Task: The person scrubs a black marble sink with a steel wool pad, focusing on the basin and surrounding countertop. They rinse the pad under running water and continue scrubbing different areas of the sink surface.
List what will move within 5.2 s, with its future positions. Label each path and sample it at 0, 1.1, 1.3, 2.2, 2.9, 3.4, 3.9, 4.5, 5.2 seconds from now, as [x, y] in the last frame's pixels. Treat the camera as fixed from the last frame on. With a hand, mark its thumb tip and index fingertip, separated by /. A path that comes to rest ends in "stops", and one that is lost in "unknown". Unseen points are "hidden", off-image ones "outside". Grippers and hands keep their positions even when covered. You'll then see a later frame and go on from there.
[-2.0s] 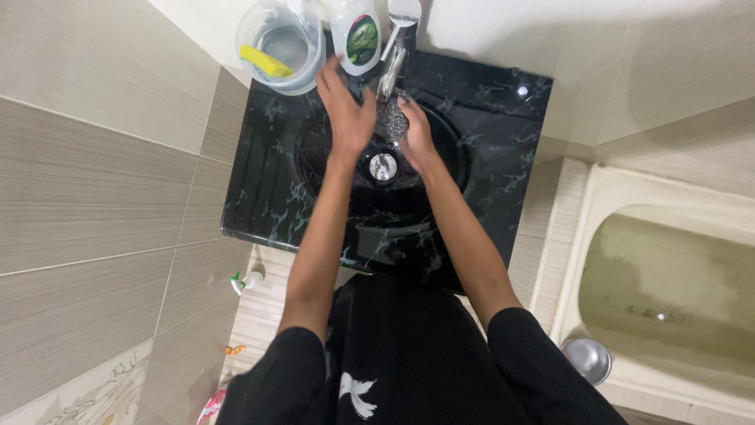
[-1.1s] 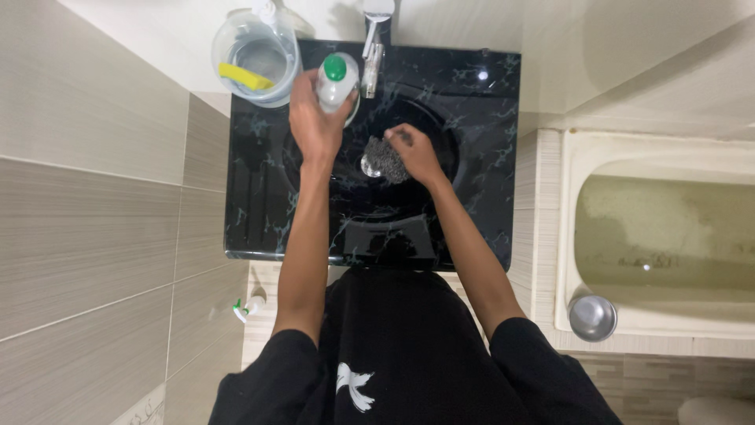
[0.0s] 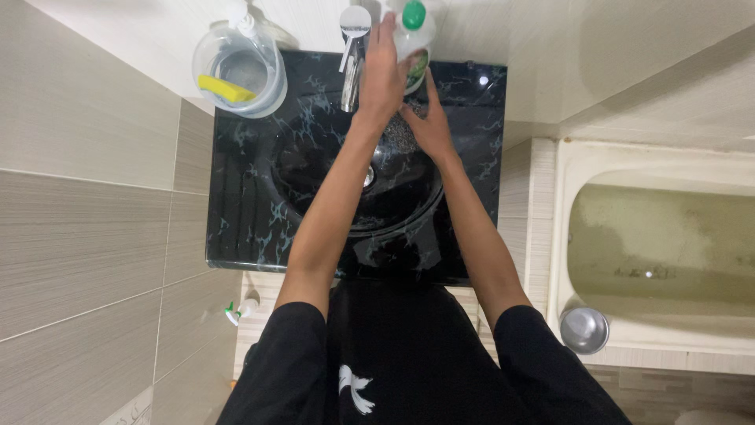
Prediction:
steel wool pad: [400, 133] [423, 167] [414, 182] [341, 146] [435, 242] [497, 199] [516, 167] [518, 164] [413, 195]
white soap bottle with green cap: [412, 45] [448, 64] [448, 64] [448, 64] [448, 64] [448, 64] [448, 64] [448, 64] hidden
clear pump container with yellow sponge: [241, 71] [241, 71] [241, 71] [308, 91] [429, 184] [500, 136] [517, 104] [497, 118] [497, 118]
left hand: [414, 54]/[394, 11] [443, 105]/[434, 71] [419, 146]/[406, 117] [281, 101]/[275, 89] [392, 186]/[387, 165] [461, 139]/[456, 118] [481, 107]/[473, 89] [472, 130]/[459, 113] [325, 189]/[313, 180]
right hand: [398, 104]/[427, 62] [427, 125]/[419, 126] [423, 145]/[411, 142] [347, 112]/[353, 92] [450, 213]/[457, 193] [518, 169]/[526, 152] [538, 135]/[545, 121] [536, 148]/[531, 149] [417, 216]/[415, 193]

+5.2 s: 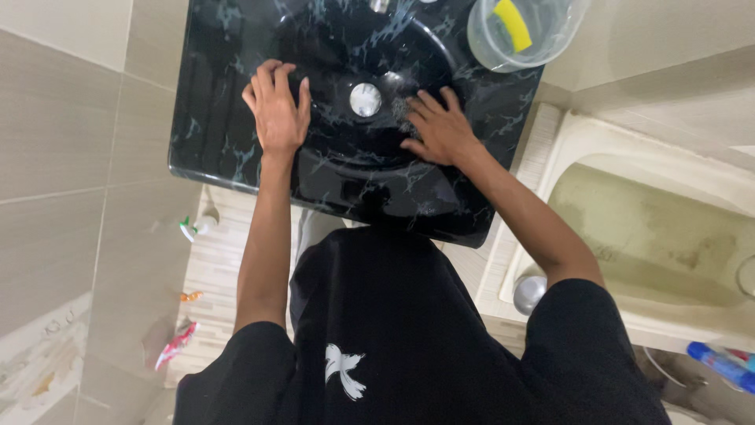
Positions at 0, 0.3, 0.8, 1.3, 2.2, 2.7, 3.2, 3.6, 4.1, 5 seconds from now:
steel wool pad: [408, 114] [408, 107] [395, 126] [380, 133] [409, 118] [376, 139] [357, 136] [332, 129] [320, 121] [299, 96]
left hand: [306, 81]/[292, 66] [305, 80]/[290, 67] [306, 77]/[291, 66] [319, 81]/[306, 68] [344, 102]/[335, 88] [347, 105]/[338, 91] [329, 90]/[329, 81] [295, 79]/[308, 78] [291, 77]/[306, 76] [267, 63]/[282, 60]
right hand: [408, 140]/[411, 113] [422, 122]/[410, 105] [412, 137]/[399, 115] [403, 148]/[389, 128] [427, 133]/[407, 116] [391, 153]/[382, 136] [355, 156]/[370, 134] [314, 166]/[347, 127] [304, 160]/[333, 124] [274, 141]/[313, 97]

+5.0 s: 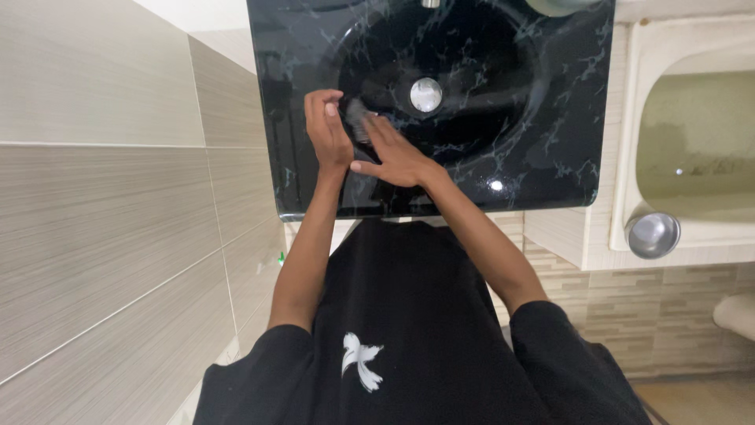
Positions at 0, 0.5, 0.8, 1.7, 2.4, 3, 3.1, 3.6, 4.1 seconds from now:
steel wool pad: [360, 120] [395, 112] [390, 114] [378, 89] [333, 79] [341, 81] [359, 79] [393, 136] [461, 111]
left hand: [329, 103]/[339, 95] [327, 102]/[338, 94] [332, 99]/[341, 94] [309, 106]/[321, 93] [316, 108]/[325, 92] [316, 108]/[324, 90] [315, 108]/[324, 93] [317, 106]/[332, 95] [330, 107]/[343, 99]
right hand: [350, 169]/[371, 116] [369, 159]/[397, 113] [370, 155]/[390, 119] [346, 131]/[375, 95] [339, 117]/[348, 85] [337, 119]/[351, 86] [345, 117]/[357, 89] [402, 164]/[401, 139] [437, 163]/[452, 121]

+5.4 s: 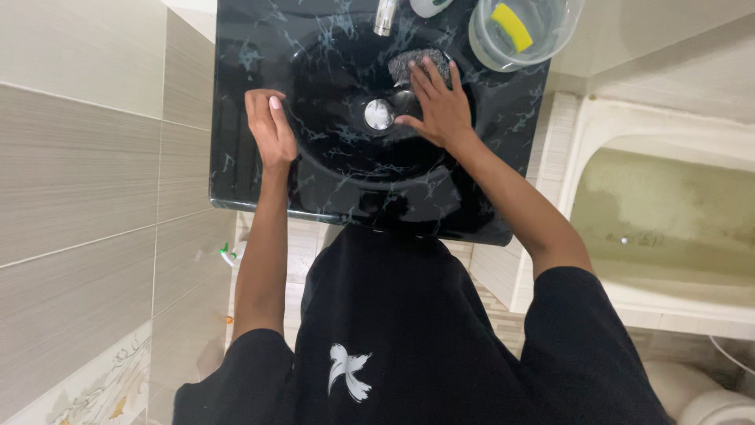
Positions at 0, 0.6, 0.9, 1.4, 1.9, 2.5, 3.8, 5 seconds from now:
steel wool pad: [418, 66] [405, 63] [404, 64] [406, 40] [378, 43] [356, 31] [324, 124] [400, 151]
right hand: [398, 130]/[412, 80] [385, 116]/[400, 65] [386, 115]/[400, 67] [376, 96]/[384, 48] [367, 94]/[374, 51] [341, 86]/[353, 39] [309, 179]/[317, 131] [394, 184]/[403, 154]

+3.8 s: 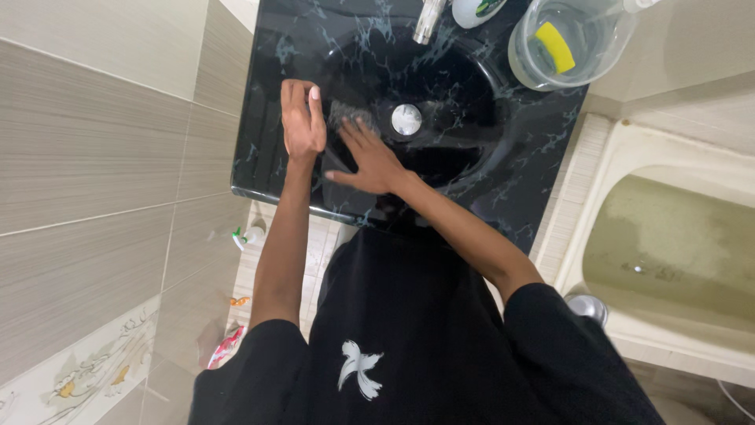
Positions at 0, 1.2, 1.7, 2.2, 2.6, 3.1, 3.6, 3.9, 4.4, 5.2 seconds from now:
steel wool pad: [352, 123] [424, 158] [446, 104] [451, 59] [415, 72] [393, 64] [387, 55] [421, 69] [400, 40] [367, 127]
left hand: [312, 89]/[315, 88] [313, 92]/[317, 94] [314, 94]/[316, 95] [317, 93]/[318, 92] [316, 91]/[316, 93] [392, 90]/[409, 65] [390, 81]/[412, 69] [420, 82]/[438, 77] [407, 58]/[421, 43] [380, 144]/[379, 123]
right hand: [331, 176]/[344, 129] [414, 189]/[425, 161] [434, 150]/[444, 110] [432, 119]/[438, 79] [417, 116]/[415, 80] [407, 113]/[391, 88] [449, 144]/[445, 136] [447, 149]/[449, 140] [444, 152]/[450, 142] [440, 155]/[447, 145]

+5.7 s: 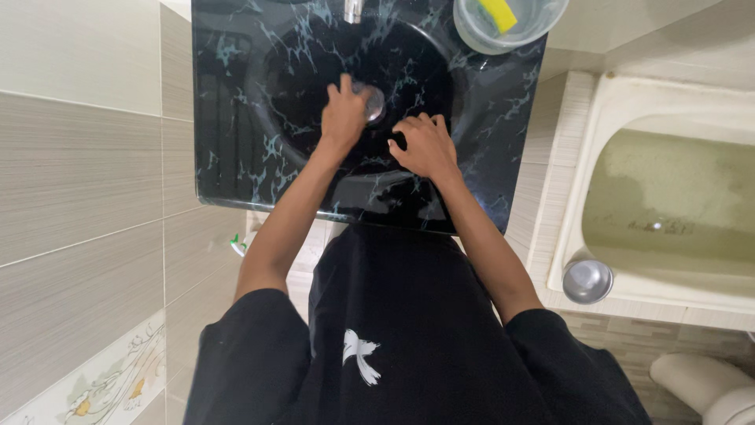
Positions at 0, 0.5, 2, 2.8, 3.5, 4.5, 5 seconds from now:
steel wool pad: [362, 97] [373, 108] [359, 97] [312, 126] [311, 88] [390, 143] [362, 155]
left hand: [364, 107]/[372, 90] [386, 122]/[383, 101] [372, 106]/[363, 84] [324, 137]/[326, 118] [316, 108]/[325, 98] [403, 157]/[405, 138] [353, 162]/[358, 144]
right hand: [391, 145]/[398, 133] [391, 146]/[397, 134] [392, 146]/[399, 135] [392, 147]/[398, 138] [396, 147]/[403, 138] [411, 132]/[400, 125] [408, 139]/[401, 134]

